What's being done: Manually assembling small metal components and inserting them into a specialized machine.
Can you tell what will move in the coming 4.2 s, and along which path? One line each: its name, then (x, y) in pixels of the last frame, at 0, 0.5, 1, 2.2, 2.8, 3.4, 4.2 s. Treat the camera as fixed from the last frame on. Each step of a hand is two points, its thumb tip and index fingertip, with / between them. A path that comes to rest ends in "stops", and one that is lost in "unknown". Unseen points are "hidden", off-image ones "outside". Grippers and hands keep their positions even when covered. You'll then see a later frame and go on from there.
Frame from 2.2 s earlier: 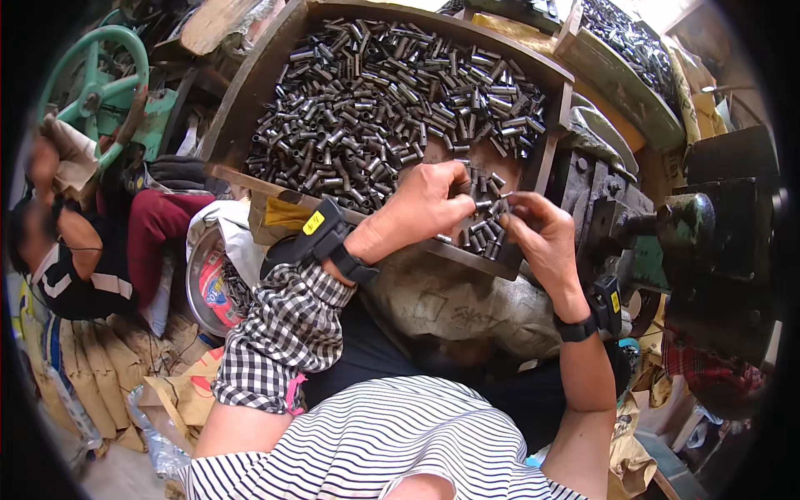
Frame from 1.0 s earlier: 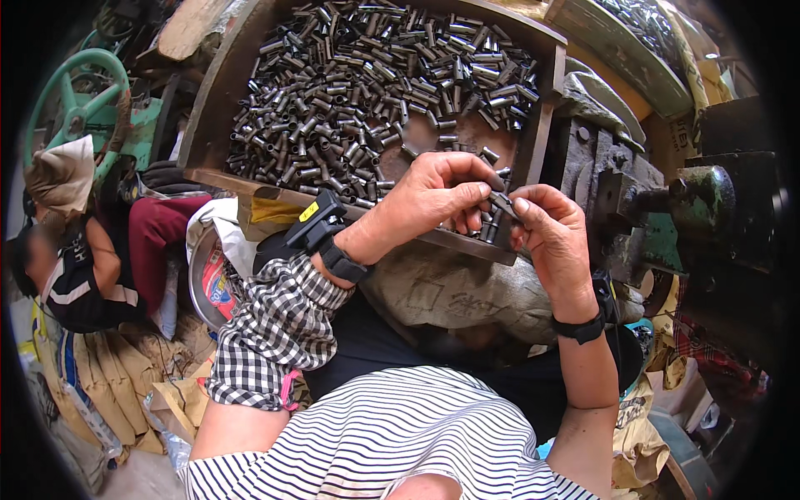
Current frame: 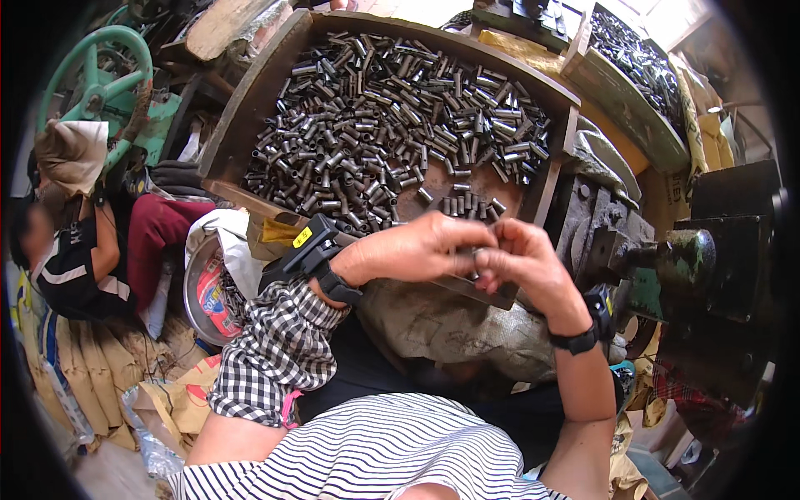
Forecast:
small steel tube: hidden hidden hidden (500, 236) (493, 239) (503, 241) (510, 249)
left hand: (483, 265)/(491, 257) (449, 216)/(449, 202) (448, 225)/(450, 217) (501, 248)/(500, 247) (498, 245)/(495, 240) (496, 231)/(499, 228) (487, 260)/(516, 239)
right hand: (482, 256)/(480, 245) (509, 181)/(505, 172) (489, 233)/(493, 219) (521, 243)/(511, 238) (534, 246)/(530, 249) (533, 250)/(533, 243) (520, 254)/(526, 246)

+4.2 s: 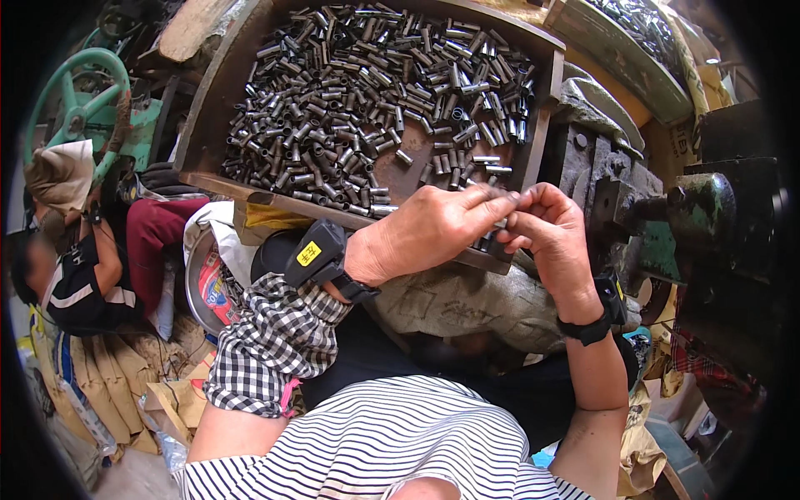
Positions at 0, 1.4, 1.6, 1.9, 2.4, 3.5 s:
bunch of steel tubes: hidden hidden (458, 171) (468, 176) (473, 196) (450, 210)
left hand: (478, 222)/(507, 196) (438, 178)/(435, 161) (469, 191)/(474, 184) (478, 187)/(486, 184) (489, 208)/(490, 203) (462, 213)/(462, 202)
right hand: (513, 213)/(520, 203) (510, 213)/(511, 191) (517, 202)/(516, 197) (521, 198)/(517, 197) (521, 202)/(519, 205) (718, 401)/(728, 389)

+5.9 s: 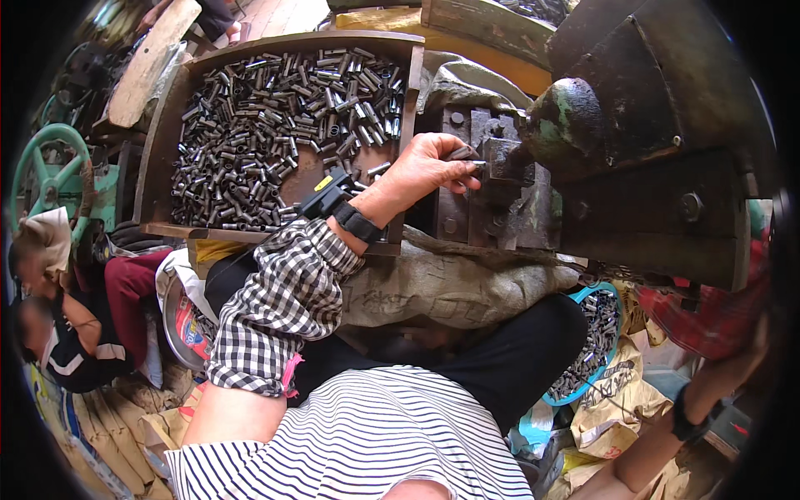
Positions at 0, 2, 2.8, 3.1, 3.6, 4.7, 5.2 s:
green press handwheel with red cloth: (731, 269) (709, 339) (651, 295) stops
small steel tube: hidden hidden hidden hidden (363, 186) (378, 186) (380, 189)
left hand: (472, 165)/(474, 161) (296, 198)/(294, 182) (361, 203)/(356, 190) (360, 210)/(351, 198) (365, 196)/(355, 193) (365, 181)/(377, 180) (370, 183)/(379, 185)
right hand: (754, 317)/(758, 299) (651, 389)/(672, 372) (390, 174)/(389, 171) (382, 169)/(383, 166) (394, 198)/(395, 180) (410, 181)/(408, 187) (408, 185)/(408, 190)

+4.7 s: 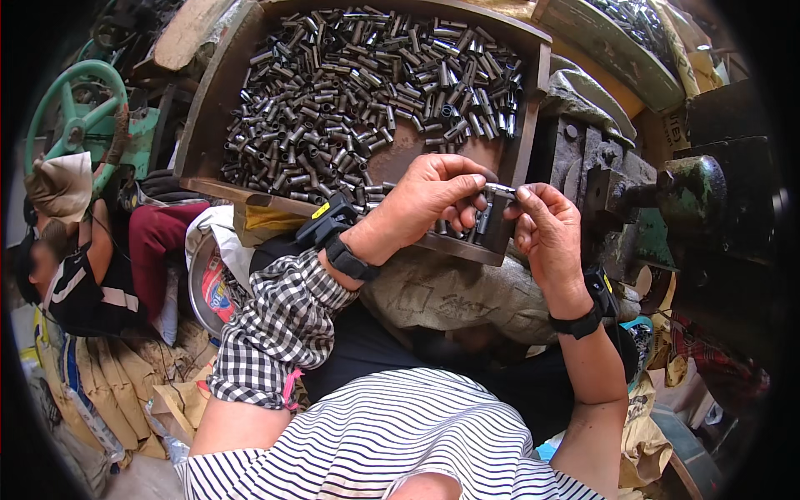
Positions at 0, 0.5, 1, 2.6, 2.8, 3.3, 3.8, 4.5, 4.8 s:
small steel tube: hidden hidden hidden hidden hidden (465, 172) (487, 186) stops
short steel sleeve: hidden hidden hidden (488, 196) (489, 197) (497, 200) (504, 192) stops
bunch of steel tubes: hidden hidden hidden (467, 169) (473, 173) (444, 146) (467, 172) stops
left hand: (480, 177)/(489, 179) (485, 181)/(491, 185) (497, 217)/(508, 202) (486, 183)/(480, 181) (492, 181)/(489, 176) (462, 152)/(463, 146) (480, 184)/(485, 181) stops
right hand: (526, 189)/(520, 194) (525, 194)/(522, 198) (514, 212)/(506, 216) (492, 204)/(500, 200) (494, 203)/(496, 203) (507, 203)/(503, 210) (522, 191)/(522, 188) stops

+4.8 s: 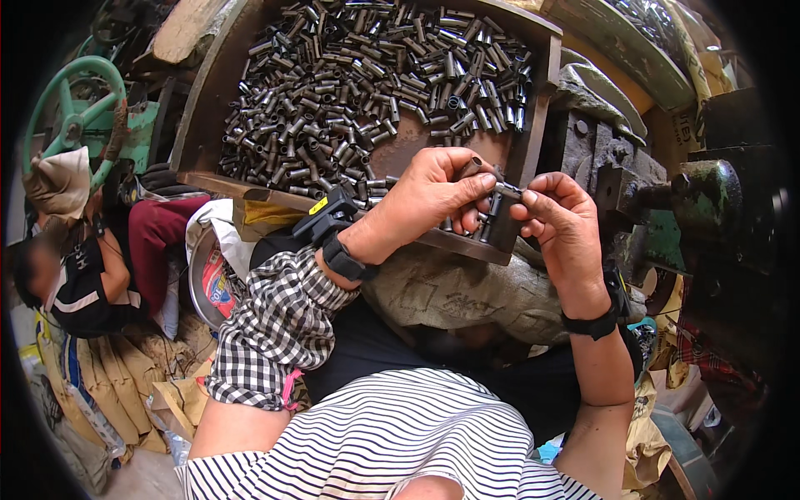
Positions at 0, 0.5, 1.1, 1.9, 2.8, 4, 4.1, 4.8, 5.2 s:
small steel tube: (499, 186) (506, 209) hidden hidden hidden hidden hidden hidden hidden
short steel sleeve: hidden hidden hidden (501, 189) (507, 181) (514, 181) (515, 181) (503, 188) (506, 213)
bunch of steel tubes: (471, 167) hidden hidden hidden (462, 158) (462, 159) (461, 158) (460, 162) (475, 189)
left hand: (489, 177)/(493, 179) (496, 221)/(517, 190) (438, 127)/(448, 116) (440, 169)/(446, 157) (473, 162)/(481, 163) (479, 167)/(485, 164) (479, 166)/(484, 163) (481, 169)/(483, 170) (497, 206)/(492, 203)
right hand: (533, 191)/(534, 186) (528, 202)/(531, 195) (498, 181)/(492, 167) (506, 203)/(510, 186) (528, 181)/(523, 181) (531, 181)/(521, 175) (531, 182)/(522, 176) (523, 187)/(520, 185) (516, 205)/(518, 201)

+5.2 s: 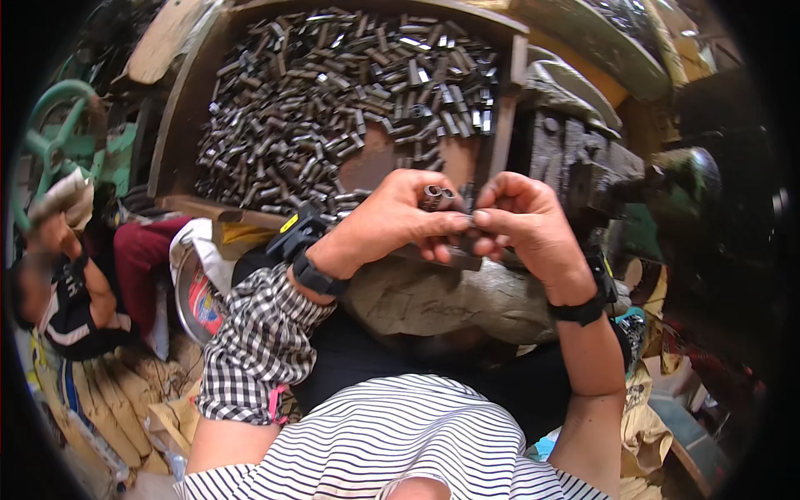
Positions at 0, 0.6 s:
bunch of steel tubes: (440, 197) (412, 198)
left hand: (462, 213)/(459, 209) (413, 196)/(416, 190)
right hand: (482, 210)/(484, 206) (613, 365)/(626, 348)

